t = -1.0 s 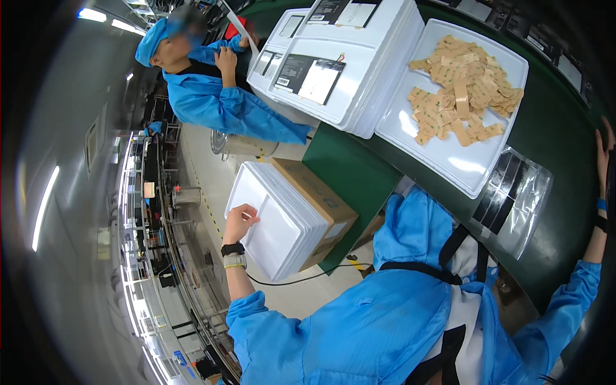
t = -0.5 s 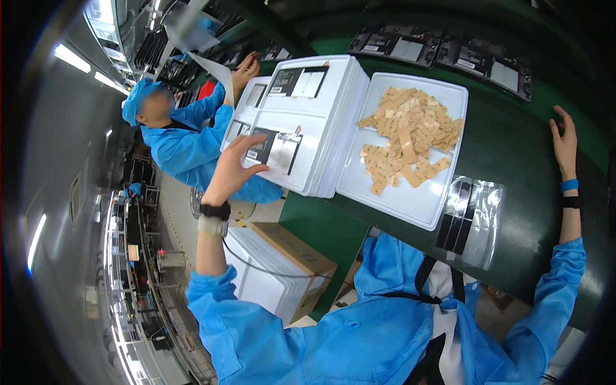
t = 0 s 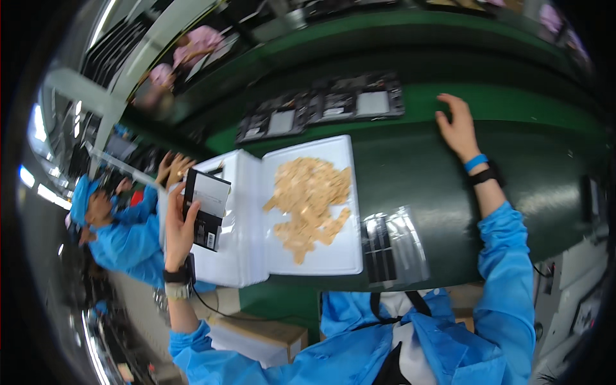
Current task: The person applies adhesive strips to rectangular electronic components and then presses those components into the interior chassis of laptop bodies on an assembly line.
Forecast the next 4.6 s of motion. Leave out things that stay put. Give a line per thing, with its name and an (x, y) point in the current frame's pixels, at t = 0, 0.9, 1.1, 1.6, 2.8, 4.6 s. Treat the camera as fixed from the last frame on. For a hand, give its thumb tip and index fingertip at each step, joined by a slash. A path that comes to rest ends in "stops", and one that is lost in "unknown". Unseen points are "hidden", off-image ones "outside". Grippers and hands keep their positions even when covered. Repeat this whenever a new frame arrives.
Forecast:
black and silver flat battery: (205, 209) (296, 161) (293, 156) (295, 161) (301, 156) (205, 172)
left hand: (201, 202)/(190, 184) (292, 147)/(289, 130) (289, 141)/(284, 126) (301, 159)/(304, 134) (291, 140)/(292, 127) (176, 166)/(175, 173)
right hand: (442, 111)/(443, 96) (345, 134)/(341, 128) (320, 149)/(319, 142) (313, 162)/(309, 157) (321, 168)/(317, 160) (403, 306)/(399, 300)

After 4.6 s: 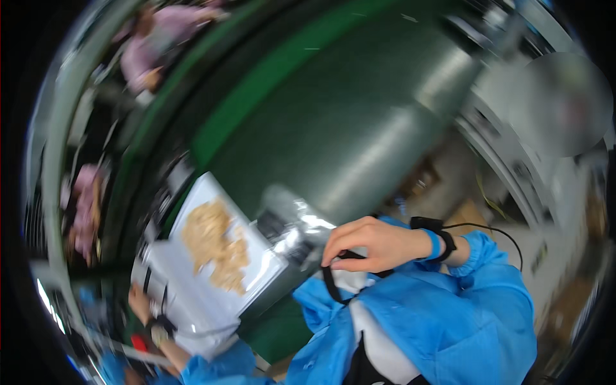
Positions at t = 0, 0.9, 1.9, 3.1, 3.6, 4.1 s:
left hand: (129, 298)/(135, 304) (293, 298)/(279, 276) unknown
right hand: (334, 273)/(326, 271) (344, 196)/(347, 192) (351, 192)/(358, 191) (406, 177)/(403, 180) (397, 171)/(395, 176) (402, 298)/(393, 306)

